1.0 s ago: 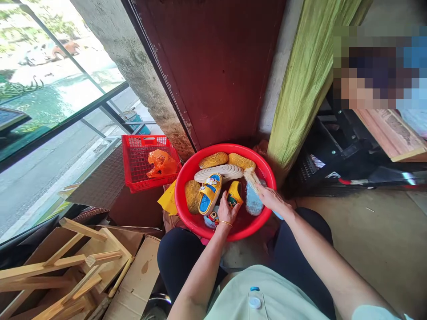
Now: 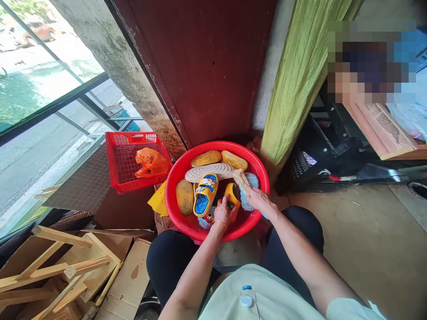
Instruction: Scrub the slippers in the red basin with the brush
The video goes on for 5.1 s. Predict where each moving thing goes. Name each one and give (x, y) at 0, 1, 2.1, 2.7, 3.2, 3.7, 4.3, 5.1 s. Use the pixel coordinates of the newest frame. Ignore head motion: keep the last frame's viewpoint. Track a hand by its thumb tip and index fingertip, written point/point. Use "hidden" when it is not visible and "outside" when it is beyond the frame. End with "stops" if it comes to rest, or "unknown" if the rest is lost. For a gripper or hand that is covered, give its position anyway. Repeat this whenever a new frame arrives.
scrub brush with blue handle: (249, 191) (248, 190) (257, 179) (236, 197) (240, 210) (247, 197) (248, 191) (235, 207)
yellow child's slipper: (232, 196) (233, 196) (231, 223) stops
light blue shark slipper: (249, 193) (249, 193) (243, 187) (224, 195) (224, 196) (225, 195) stops
left hand: (235, 208)/(228, 196) (235, 207)/(228, 194) (241, 192)/(239, 184) (220, 205)/(220, 196) (223, 208)/(219, 201) (222, 202)/(219, 198) stops
right hand: (249, 197)/(245, 185) (247, 198)/(245, 185) (253, 181)/(254, 171) (240, 207)/(233, 197) (237, 212)/(230, 205) (242, 196)/(238, 194) (243, 190)/(247, 181) (239, 215)/(233, 203)

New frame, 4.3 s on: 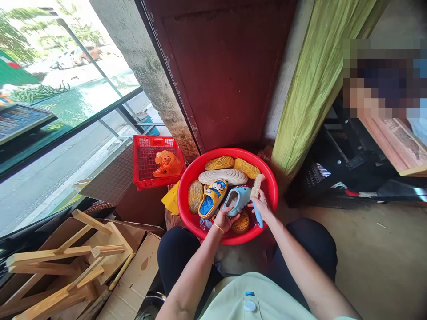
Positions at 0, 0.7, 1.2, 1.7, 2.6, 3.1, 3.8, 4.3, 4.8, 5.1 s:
scrub brush with blue handle: (256, 198) (242, 212) hidden hidden (243, 213) (248, 220) (240, 222) (249, 227) (257, 205) (260, 194)
light blue shark slipper: (237, 200) (235, 199) (236, 204) (235, 202) (234, 199) (232, 202) (230, 205) (226, 202) (227, 189) (226, 180)
right hand: (251, 196)/(256, 188) (245, 220)/(240, 209) unknown

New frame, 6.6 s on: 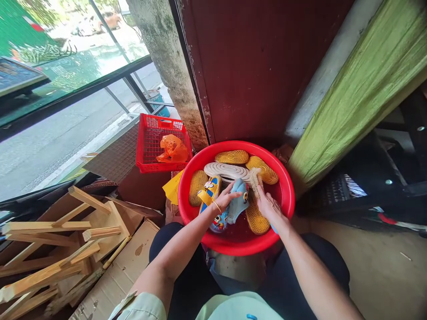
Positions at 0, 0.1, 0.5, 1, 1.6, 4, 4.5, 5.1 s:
scrub brush with blue handle: (264, 200) (263, 202) (248, 201) (244, 205) (250, 211) (239, 200) (258, 201) (264, 204)
light blue shark slipper: (238, 200) (236, 201) (235, 209) (232, 216) (234, 218) hidden (239, 205) (242, 206)
left hand: (241, 193)/(239, 180) (242, 195)/(240, 183) (243, 203)/(238, 184) (238, 207)/(242, 192) (241, 211)/(238, 198) unknown
right hand: (259, 199)/(259, 185) (260, 202)/(259, 188) (246, 204)/(243, 192) (244, 206)/(240, 195) (244, 206)/(241, 193) (240, 204)/(236, 192) (259, 204)/(255, 193) (262, 208)/(257, 197)

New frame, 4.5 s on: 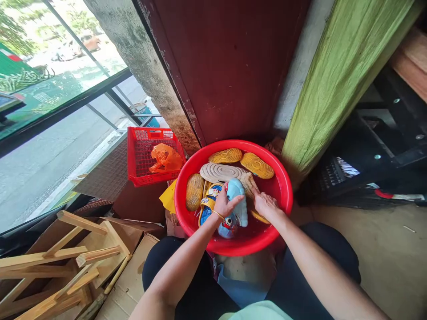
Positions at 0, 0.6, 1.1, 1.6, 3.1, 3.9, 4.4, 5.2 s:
scrub brush with blue handle: (258, 196) (263, 197) (276, 188) (275, 184) (255, 207) (240, 195) (239, 201) (243, 193)
yellow slipper with teal insole: (258, 165) (258, 165) hidden hidden (219, 191) (221, 187) (220, 188) (227, 189)
right hand: (258, 198)/(254, 188) (262, 202)/(256, 191) (271, 186)/(269, 171) (272, 186)/(267, 170) (249, 204)/(242, 195) (240, 202)/(231, 190) (238, 204)/(230, 192) (243, 198)/(237, 186)

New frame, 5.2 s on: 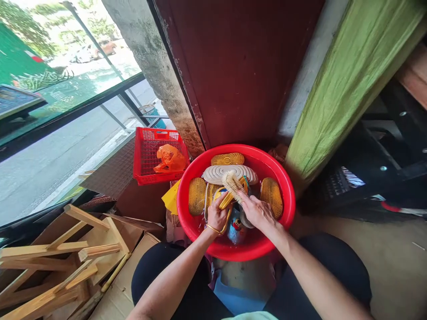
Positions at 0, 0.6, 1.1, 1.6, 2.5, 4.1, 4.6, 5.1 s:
scrub brush with blue handle: (245, 198) (255, 199) (260, 211) (259, 209) (261, 213) (258, 239) (254, 223) (260, 234)
yellow slipper with teal insole: (229, 194) (236, 200) (235, 200) (236, 201) (221, 198) (233, 204) (237, 204) (237, 205)
left hand: (229, 208)/(229, 195) (230, 211)/(234, 200) (232, 214)/(231, 200) (235, 209)/(234, 199) (208, 202)/(208, 195) (228, 213)/(226, 212) (238, 217)/(235, 215) (237, 213)/(234, 216)
right hand: (244, 204)/(239, 191) (253, 203)/(247, 192) (254, 206)/(250, 194) (254, 206)/(250, 196) (257, 206)/(254, 205) (246, 229)/(242, 220) (244, 211)/(242, 215) (246, 223)/(244, 227)

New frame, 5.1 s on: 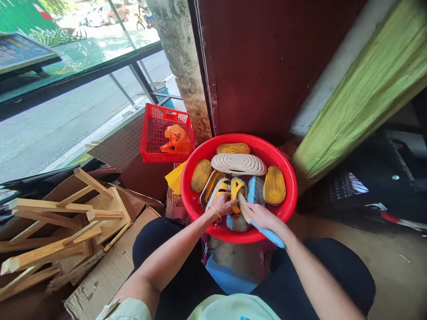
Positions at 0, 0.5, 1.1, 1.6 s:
scrub brush with blue handle: (258, 223) (253, 218) (263, 197) (255, 201)
left hand: (238, 200)/(234, 203) (233, 197)/(231, 198) (231, 194)/(228, 194) (231, 211)/(235, 206)
right hand: (245, 211)/(243, 215) (242, 208)/(241, 213) (254, 191)/(253, 180) (253, 198)/(248, 190)

